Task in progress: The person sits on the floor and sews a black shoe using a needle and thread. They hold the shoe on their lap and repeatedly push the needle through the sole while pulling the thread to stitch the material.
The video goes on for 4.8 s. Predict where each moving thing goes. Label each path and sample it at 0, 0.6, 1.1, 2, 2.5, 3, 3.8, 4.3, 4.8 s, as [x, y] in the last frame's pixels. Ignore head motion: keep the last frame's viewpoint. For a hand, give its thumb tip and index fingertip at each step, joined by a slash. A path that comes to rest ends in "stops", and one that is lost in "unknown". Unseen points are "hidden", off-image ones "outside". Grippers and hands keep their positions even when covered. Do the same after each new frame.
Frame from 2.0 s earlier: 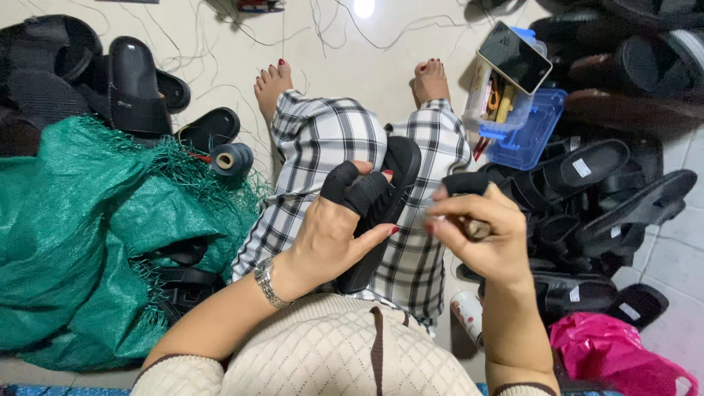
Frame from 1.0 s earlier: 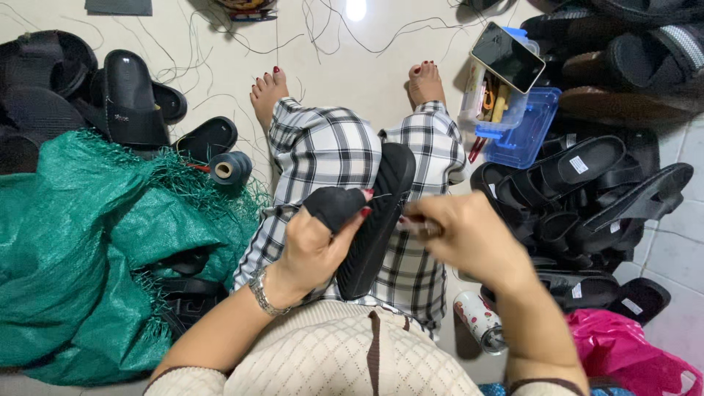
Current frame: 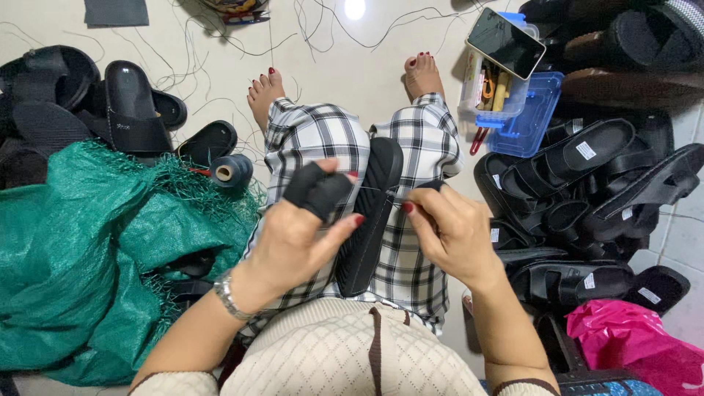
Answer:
wooden-handled sewing awl: [424, 210] [519, 226] [453, 231] [456, 225] [411, 228] [440, 214] [442, 198] [444, 188] [438, 184]
stitching thread: [374, 189] [367, 186] [377, 192] [396, 204] [370, 198] [391, 196] [370, 193] stops
left hand: [355, 216]/[349, 179] [315, 201]/[302, 211] [345, 206]/[326, 208] [346, 215]/[330, 211] [351, 214]/[331, 208] [346, 238]/[326, 226] [259, 189]/[233, 204] [369, 235]/[372, 144] [378, 230]/[377, 149]
right hand: [411, 207]/[411, 202] [471, 215]/[476, 191] [414, 236]/[418, 218] [407, 229]/[411, 226] [417, 215]/[413, 206] [406, 210]/[408, 186] [466, 168]/[470, 133] [444, 204]/[406, 180] [454, 203]/[409, 177]

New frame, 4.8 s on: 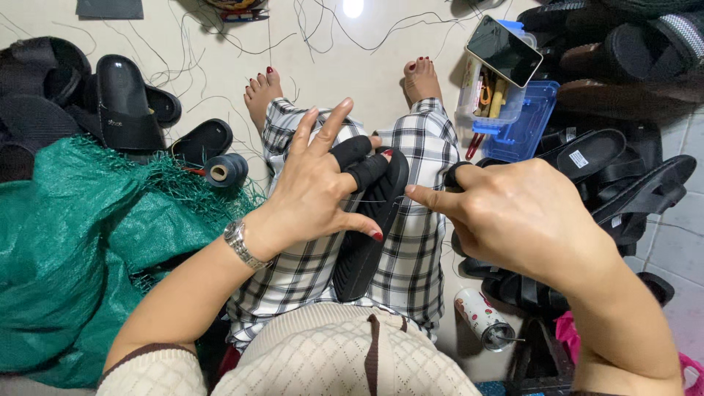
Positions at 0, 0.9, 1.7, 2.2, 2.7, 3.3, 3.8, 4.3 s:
wooden-handled sewing awl: [442, 194] [411, 198] [414, 200] [499, 231] [449, 229] [439, 209] [481, 177] hidden
stitching thread: [375, 201] [365, 206] [383, 201] [381, 202] [375, 197] [392, 196] [389, 204] [379, 195]
left hand: [380, 238]/[381, 156] [381, 239]/[354, 181] [375, 231]/[371, 212] [368, 238]/[343, 188] [366, 226]/[356, 191] [339, 217]/[319, 204] [370, 237]/[327, 242] [254, 231]/[239, 242]
right hand: [458, 213]/[413, 186] [434, 208]/[395, 181] [421, 195]/[424, 199] [462, 252]/[458, 209] [438, 233]/[431, 221] [418, 220]/[418, 179] [456, 159]/[440, 170] [468, 180]/[469, 144]

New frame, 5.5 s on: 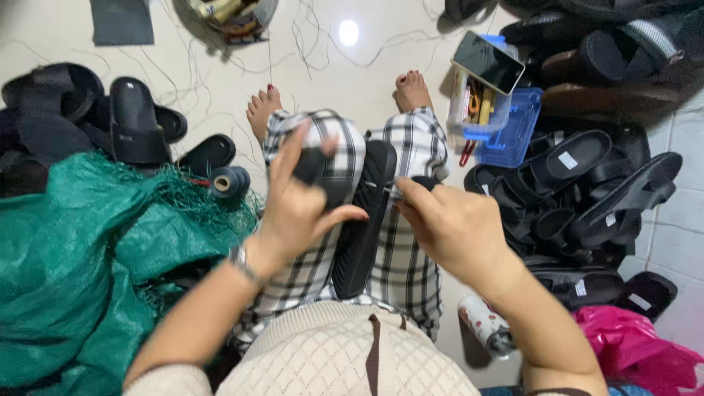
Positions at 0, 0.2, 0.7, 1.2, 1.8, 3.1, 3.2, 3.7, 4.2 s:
wooden-handled sewing awl: [398, 194] [392, 185] [383, 170] [359, 154] [419, 181] [466, 204] [469, 208] [505, 195] [472, 193]
stitching thread: [368, 185] [367, 191] [366, 184] [367, 184] [368, 185] [385, 219] [386, 197] [380, 199] [363, 182]
left hand: [368, 221]/[358, 168] [351, 237]/[360, 219] [346, 202]/[325, 201] [357, 201]/[357, 190] [362, 224]/[341, 168] [376, 230]/[365, 212] [372, 216]/[328, 221] [344, 262]/[313, 278] [296, 165]/[278, 134]
right hand: [403, 203]/[398, 183] [401, 201]/[404, 196] [401, 197]/[405, 198] [404, 196]/[403, 193] [407, 212]/[407, 202] [430, 223]/[420, 231] [423, 219]/[415, 228] [407, 192]/[406, 199] [437, 215]/[434, 211]

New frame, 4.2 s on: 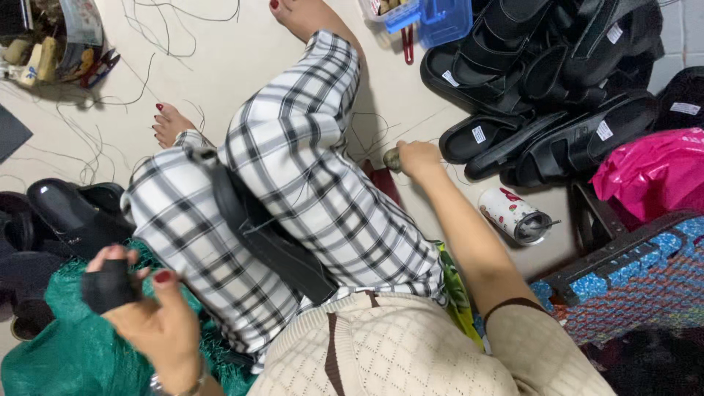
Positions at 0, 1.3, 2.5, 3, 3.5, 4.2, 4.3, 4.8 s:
black slide sandal: [269, 236] [269, 236] [269, 236] [269, 236] [266, 275] [288, 233] [293, 223] [189, 307]
wooden-handled sewing awl: [396, 160] [414, 173] [414, 173] [414, 173] [414, 173] [414, 173] [414, 173] [420, 162]
red thread snips: [408, 44] [396, 95] [240, 250] [276, 249] [227, 270] [369, 94] [403, 102] [397, 91]
stitching thread: [260, 227] hidden [288, 249] [256, 261] [221, 275] hidden hidden hidden
left hand: [159, 274]/[121, 252] [280, 228]/[271, 235] [360, 313]/[344, 325] [130, 294]/[75, 273] [208, 287]/[205, 280] [322, 319]/[290, 308] [338, 304]/[302, 297] [138, 387]/[148, 364]
right hand: [408, 154]/[405, 149] [394, 110]/[398, 96] [271, 231]/[254, 227] [289, 240]/[269, 214] [237, 259]/[256, 261] [362, 109]/[358, 88] [395, 110]/[396, 96] [423, 162]/[418, 149]

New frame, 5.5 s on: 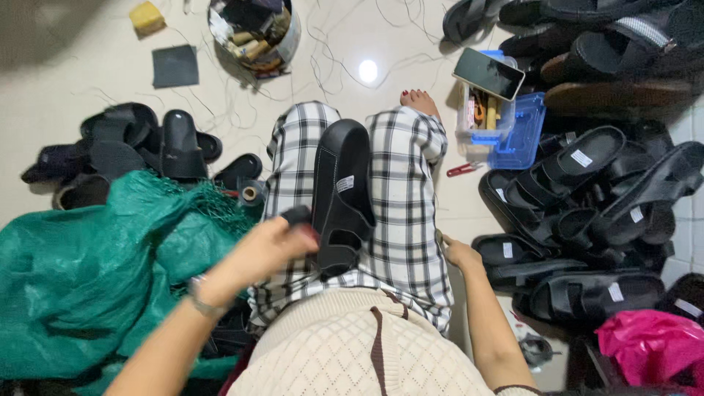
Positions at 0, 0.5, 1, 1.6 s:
black slide sandal: [342, 198] [338, 171] [347, 160] [351, 151]
wooden-handled sewing awl: [443, 241] [378, 224] hidden hidden
left hand: [308, 233]/[309, 239] [328, 222]/[303, 232] [319, 206]/[295, 203] [352, 239]/[338, 195]
right hand: [444, 245]/[444, 237] [367, 220]/[367, 191] [372, 210]/[368, 173] [394, 238]/[371, 216]

